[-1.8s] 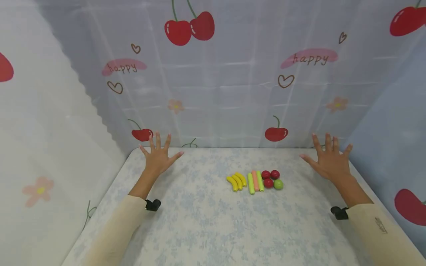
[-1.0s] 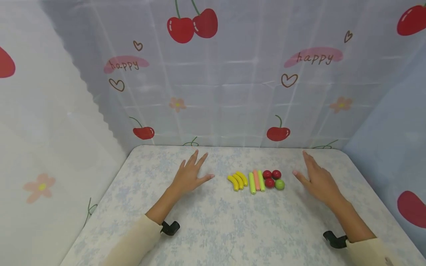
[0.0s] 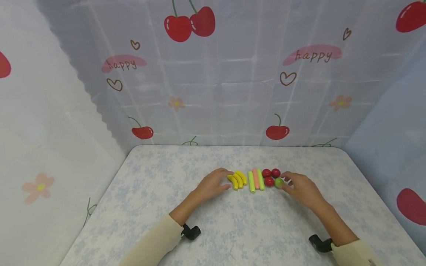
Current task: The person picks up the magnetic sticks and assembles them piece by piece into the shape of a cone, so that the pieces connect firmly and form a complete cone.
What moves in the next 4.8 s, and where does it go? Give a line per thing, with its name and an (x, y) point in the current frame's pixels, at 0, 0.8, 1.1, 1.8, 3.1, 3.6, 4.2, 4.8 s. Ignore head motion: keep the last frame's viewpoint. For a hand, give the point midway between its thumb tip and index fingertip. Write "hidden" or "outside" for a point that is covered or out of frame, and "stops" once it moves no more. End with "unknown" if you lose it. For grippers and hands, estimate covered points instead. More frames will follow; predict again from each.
yellow curved magnetic stick: (234, 181) (236, 190) (237, 192) (230, 199) (227, 212) (227, 218) stops
green magnetic ball: (279, 183) (277, 188) (277, 190) (267, 195) (236, 199) (234, 203) stops
left hand: (234, 180) (238, 190) (239, 194) (233, 201) (233, 208) stops
right hand: (282, 184) (278, 190) (277, 193) (267, 198) (239, 201) (237, 204) (244, 193) (244, 173)

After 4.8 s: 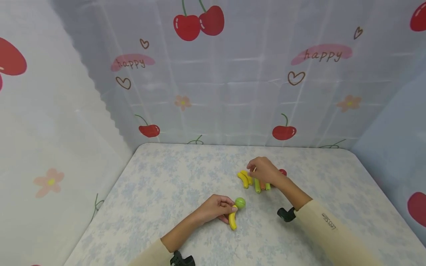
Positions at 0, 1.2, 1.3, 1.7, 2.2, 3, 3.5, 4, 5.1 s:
green magnetic ball: (240, 202) (241, 203) (240, 203) (240, 202) (237, 197) (236, 197) (234, 204) (234, 208) (232, 208)
yellow curved magnetic stick: (248, 177) (246, 174) (245, 173) (250, 182) (251, 190) (248, 195) (246, 198) (247, 205) (246, 203)
left hand: (239, 209) (239, 209) (239, 209) (238, 208) (237, 203) (236, 200) (238, 203) (238, 207) (236, 208)
right hand: (249, 173) (242, 172) (243, 172) (248, 182) (247, 191) (245, 196) (244, 200) (247, 197) (282, 175)

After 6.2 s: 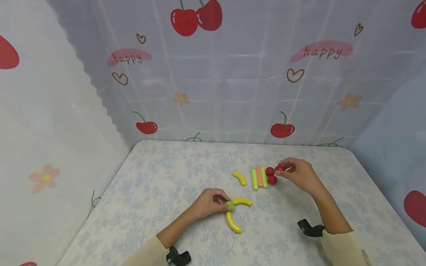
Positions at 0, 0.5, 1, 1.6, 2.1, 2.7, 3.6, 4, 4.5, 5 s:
yellow curved magnetic stick: (232, 224) (231, 221) (230, 221) (231, 221) (232, 224) (240, 227) (244, 229) stops
green magnetic ball: (230, 205) (228, 203) (227, 205) (227, 206) (225, 208) (228, 215) (229, 220) stops
yellow curved magnetic stick: (243, 200) (240, 198) (239, 197) (238, 197) (237, 197) (234, 200) (229, 205) stops
red magnetic ball: (280, 169) (267, 177) (259, 191) (254, 198) (250, 197) (247, 197) (241, 197) stops
right hand: (279, 169) (267, 178) (258, 192) (254, 200) (250, 199) (247, 198) (243, 195) (245, 179) (240, 176) (238, 176)

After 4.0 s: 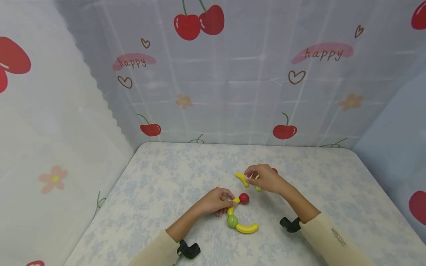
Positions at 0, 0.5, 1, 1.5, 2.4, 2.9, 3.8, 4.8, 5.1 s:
yellow curved magnetic stick: (248, 230) (248, 229) (248, 229) (248, 229) (248, 227) (248, 226) (249, 227) (254, 227) (257, 228)
green magnetic ball: (232, 221) (233, 221) (233, 221) (233, 221) (233, 220) (233, 219) (233, 220) (238, 224) (241, 227)
yellow curved magnetic stick: (243, 178) (243, 178) (243, 178) (245, 178) (256, 193) (257, 197) (256, 198) stops
right hand: (247, 180) (243, 176) (241, 176) (243, 177) (253, 192) (253, 196) (253, 198) (258, 200) (258, 199)

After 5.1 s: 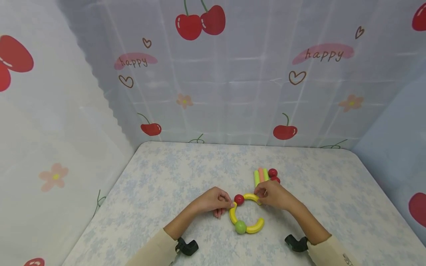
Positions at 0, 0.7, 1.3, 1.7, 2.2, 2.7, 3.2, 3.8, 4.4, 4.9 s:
yellow curved magnetic stick: (256, 228) (261, 226) (262, 225) (262, 225) (261, 225) (260, 220) (259, 216) stops
green magnetic ball: (240, 228) (247, 232) (248, 233) (248, 233) (249, 233) (254, 231) stops
yellow curved magnetic stick: (233, 214) (235, 223) (235, 223) (235, 223) (235, 222) (238, 230) stops
red magnetic ball: (239, 199) (235, 205) (234, 206) (234, 206) (234, 206) (230, 212) (228, 216) stops
yellow curved magnetic stick: (252, 197) (247, 198) (245, 198) (246, 198) (246, 197) (235, 199) (230, 202) stops
left hand: (235, 208) (232, 215) (231, 198) (247, 196) (248, 199) (240, 201) (236, 202) stops
right hand: (257, 200) (254, 199) (259, 198) (266, 214) (265, 224) (262, 217) (259, 210) (276, 176) (277, 181) (275, 184)

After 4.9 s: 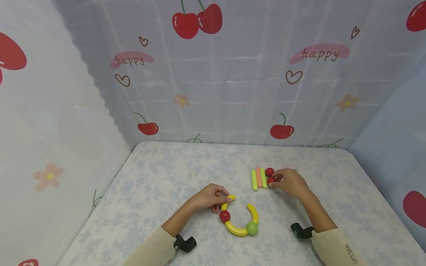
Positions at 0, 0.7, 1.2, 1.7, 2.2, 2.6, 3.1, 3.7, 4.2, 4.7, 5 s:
green magnetic ball: (252, 229) (252, 229) (252, 229) (252, 229) (252, 229) (252, 229) (251, 229) (253, 223) (254, 220) stops
red magnetic ball: (271, 180) (266, 178) (250, 188) (243, 194) (241, 196) stops
right hand: (273, 183) (266, 180) (251, 190) (245, 196) (243, 198) (244, 197) (253, 210) (253, 207) (251, 203) (252, 203) (255, 198)

